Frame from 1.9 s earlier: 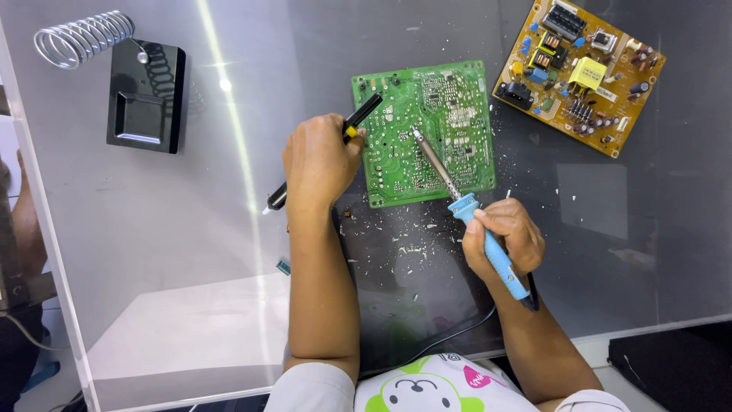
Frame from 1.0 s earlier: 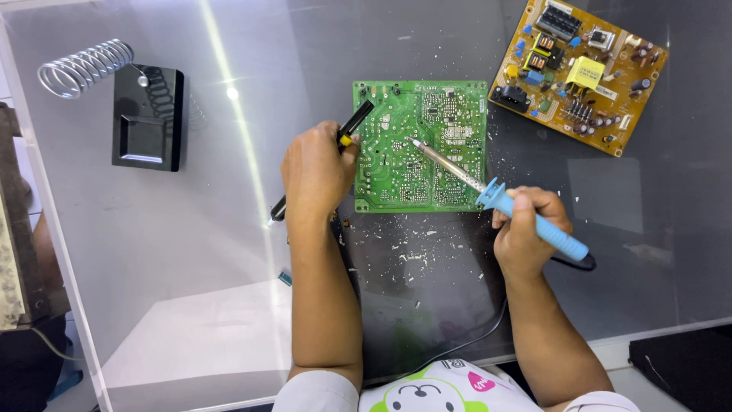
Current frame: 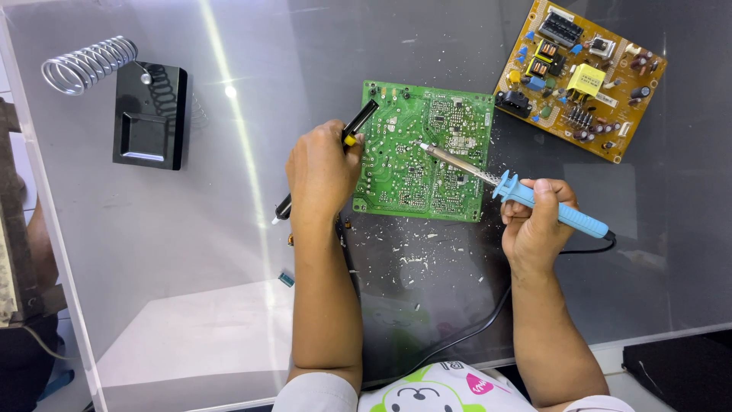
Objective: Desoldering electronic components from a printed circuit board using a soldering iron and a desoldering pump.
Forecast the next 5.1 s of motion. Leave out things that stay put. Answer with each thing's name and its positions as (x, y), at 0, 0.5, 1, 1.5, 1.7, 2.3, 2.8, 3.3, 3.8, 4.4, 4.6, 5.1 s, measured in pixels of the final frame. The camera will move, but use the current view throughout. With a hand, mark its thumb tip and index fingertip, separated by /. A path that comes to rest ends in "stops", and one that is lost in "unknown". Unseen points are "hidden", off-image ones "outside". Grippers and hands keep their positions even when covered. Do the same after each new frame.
blue soldering iron: (514, 190) (515, 187) (515, 188) (512, 189) (511, 188) (511, 187) (539, 169) (563, 172) (555, 165) (590, 106) (554, 117) (544, 125)
black and yellow desoldering pump: (327, 160) (328, 158) (268, 147) (325, 115) (335, 114) (352, 113) (307, 131) (258, 162) (256, 164) (261, 131) (266, 112) (265, 116)
left hand: (353, 141)/(351, 150) (354, 139)/(351, 146) (321, 128)/(245, 71) (355, 101)/(298, 54) (364, 101)/(311, 54) (380, 104)/(332, 58) (331, 130)/(307, 80) (221, 158)/(282, 138) (207, 141)/(192, 61) (278, 128)/(225, 99) (293, 93)/(238, 57) (259, 102)/(225, 82)
right hand: (539, 182)/(526, 187) (538, 179)/(525, 184) (535, 180)/(524, 188) (532, 181)/(522, 189) (531, 180)/(523, 188) (532, 176)/(530, 187) (561, 181)/(555, 167) (609, 179)/(578, 173) (598, 168)/(567, 161) (648, 102)/(592, 113) (613, 105)/(569, 110) (596, 103)/(553, 120)

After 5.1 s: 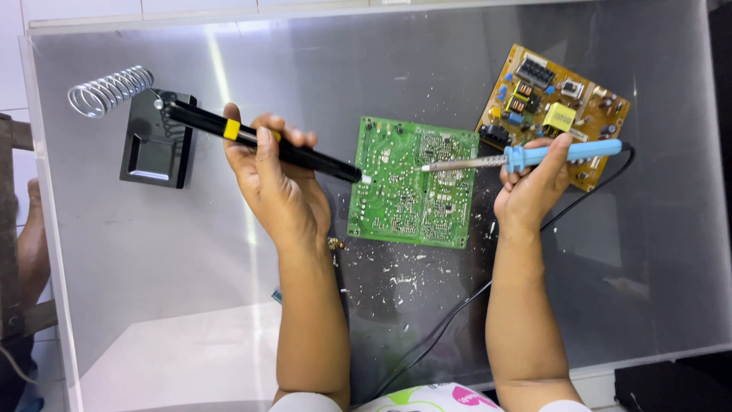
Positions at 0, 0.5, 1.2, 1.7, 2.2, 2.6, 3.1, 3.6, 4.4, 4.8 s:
blue soldering iron: (522, 158) (511, 158) (510, 157) (508, 155) (531, 148) (523, 155) (499, 157) (491, 156) stops
black and yellow desoldering pump: (268, 143) (275, 148) (310, 146) (339, 151) (369, 153) (279, 201) (261, 185) (292, 157) stops
left hand: (263, 130)/(233, 112) (254, 136)/(270, 119) (312, 130)/(312, 118) (356, 139)/(347, 127) (394, 143)/(381, 122) (199, 264)/(309, 225) (232, 175)/(243, 147) (283, 143)/(283, 122) (297, 136)/(292, 117) (300, 139)/(296, 120)
right hand: (566, 139)/(529, 153) (554, 140)/(515, 147) (542, 135)/(513, 147) (534, 134)/(511, 145) (572, 136)/(541, 137) (559, 135)/(531, 147) (531, 138)/(505, 150) (524, 137)/(495, 145) (525, 137)/(495, 145) (522, 138)/(500, 151)

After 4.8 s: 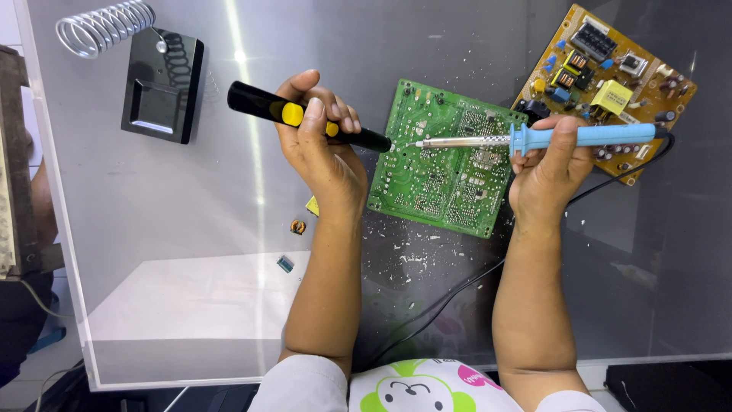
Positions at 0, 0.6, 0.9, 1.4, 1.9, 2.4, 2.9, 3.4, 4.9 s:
blue soldering iron: (528, 138) (518, 151) (511, 160) (508, 164) (583, 149) (603, 158) (550, 177) (544, 182) (530, 206)
black and yellow desoldering pump: (312, 121) (324, 111) (330, 108) (334, 106) (357, 112) (290, 143) (301, 130) (326, 148) (335, 152)
left hand: (316, 103)/(314, 81) (357, 110)/(328, 70) (362, 102)/(339, 65) (365, 102)/(343, 64) (385, 108)/(368, 73) (255, 117)/(296, 113) (315, 122)/(276, 102) (331, 141)/(303, 104) (358, 148)/(319, 112)
right hand: (569, 121)/(539, 133) (544, 133)/(527, 143) (529, 142)/(522, 150) (524, 153)/(525, 157) (634, 136)/(606, 144) (679, 138)/(617, 151) (605, 163)/(560, 174) (599, 170)/(553, 178) (560, 195)/(550, 200)

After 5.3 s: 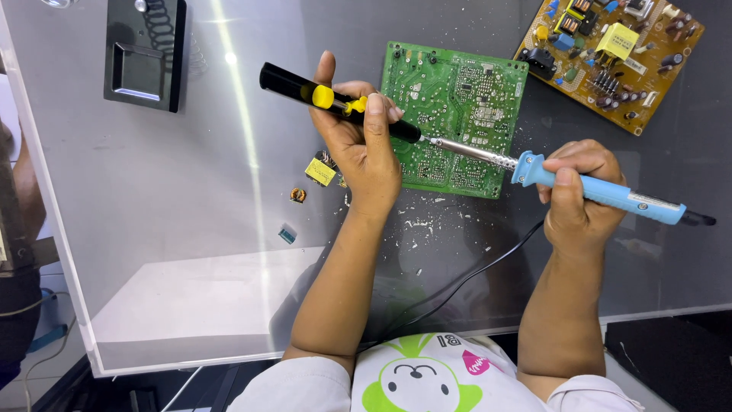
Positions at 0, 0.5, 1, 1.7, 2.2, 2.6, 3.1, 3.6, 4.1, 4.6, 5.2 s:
blue soldering iron: (536, 172) (554, 157) (548, 174) (547, 200) (533, 205) (527, 207) (518, 210) (504, 183) (517, 160) (525, 160) (539, 168)
black and yellow desoldering pump: (343, 105) (363, 114) (277, 140) (302, 122) (362, 130) (359, 124) (360, 123) (361, 121) (343, 107) (357, 108) (372, 113)
green circuit board: (448, 119) (448, 119) (448, 119) (448, 119) (454, 121) (454, 121) (454, 121) (447, 105) stops
left hand: (371, 99)/(327, 63) (391, 111)/(360, 71) (174, 164)/(293, 166) (264, 117)/(291, 100) (387, 115)/(383, 96) (385, 111)/(374, 83) (385, 109)/(375, 79) (385, 107)/(375, 76) (382, 96)/(336, 55) (387, 97)/(345, 56) (402, 104)/(369, 62)
right hand: (562, 165)/(552, 168) (600, 151)/(567, 154) (599, 167)/(567, 173) (594, 219)/(566, 194) (573, 224)/(552, 202) (563, 225)/(548, 204) (544, 218)/(539, 205) (523, 168)/(518, 184) (535, 136)/(531, 152) (540, 141)/(536, 148) (559, 158)/(549, 160)

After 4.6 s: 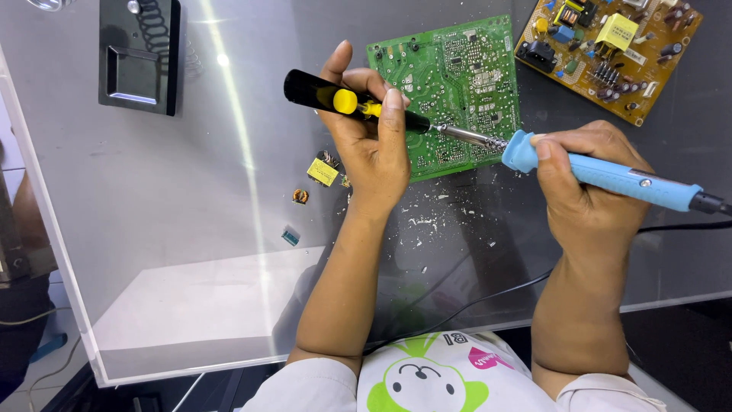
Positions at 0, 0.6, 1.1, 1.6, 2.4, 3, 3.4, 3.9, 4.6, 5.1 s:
blue soldering iron: (531, 154) (543, 162) (574, 165) (552, 169) (549, 164) (552, 146) (554, 136) (551, 117) (577, 126) (573, 144)
black and yellow desoldering pump: (359, 106) (375, 111) (319, 126) (288, 130) (326, 117) (334, 112) (342, 112) (340, 111) (385, 111) (305, 135)
green circuit board: (446, 98) (446, 98) (446, 98) (446, 98) (446, 98) (446, 98) (446, 98) (446, 98) (446, 98) (470, 95)
left hand: (390, 94)/(346, 54) (405, 101)/(371, 60) (229, 158)/(345, 133) (253, 113)/(252, 84) (295, 102)/(308, 77) (332, 96)/(318, 72) (350, 98)/(332, 71) (350, 100)/(332, 72) (418, 105)/(390, 67) (185, 173)/(308, 160)
right hand: (546, 135)/(541, 142) (564, 151)/(554, 153) (633, 157)/(588, 160) (606, 162)/(567, 168) (601, 157)/(562, 162) (589, 123)/(564, 141) (594, 110)/(566, 128) (584, 87)/(559, 109) (621, 106)/(583, 123) (620, 122)/(584, 142)

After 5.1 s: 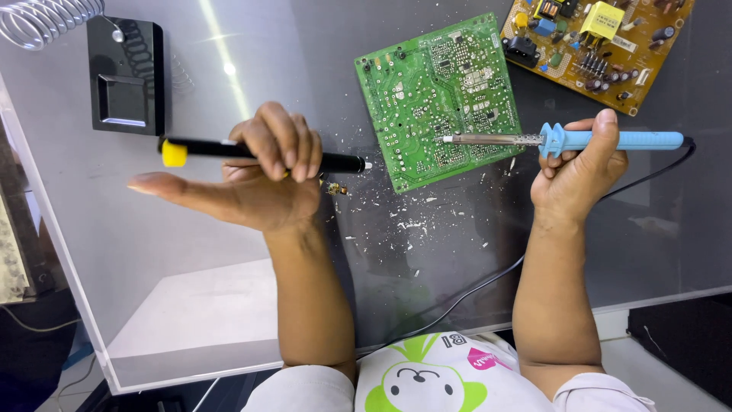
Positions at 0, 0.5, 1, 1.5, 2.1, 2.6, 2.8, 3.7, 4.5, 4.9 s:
blue soldering iron: (559, 141) (563, 114) (534, 132) (508, 153) (505, 153) (505, 154) (504, 155) (504, 152) (528, 140) (521, 143)
black and yellow desoldering pump: (268, 156) (259, 149) (280, 121) (280, 117) (281, 118) (282, 116) (283, 116) (290, 115) (334, 118) (250, 163)
green circuit board: (438, 102) (440, 102) (423, 106) stops
left hand: (150, 202)/(273, 179) (219, 138)/(217, 113) (308, 112)/(255, 84) (299, 108)/(259, 72) (300, 109)/(259, 71) (305, 110)/(266, 69) (306, 111)/(267, 70) (316, 113)/(278, 68) (360, 122)/(338, 75) (154, 188)/(274, 174)
right hand: (606, 116)/(571, 138) (619, 115)/(579, 109) (593, 128)/(551, 127) (562, 134)/(522, 146) (558, 134)/(519, 143) (538, 134)/(521, 150) (536, 137)/(522, 148) (532, 135)/(518, 145) (578, 124)/(544, 134) (553, 146)/(550, 137)

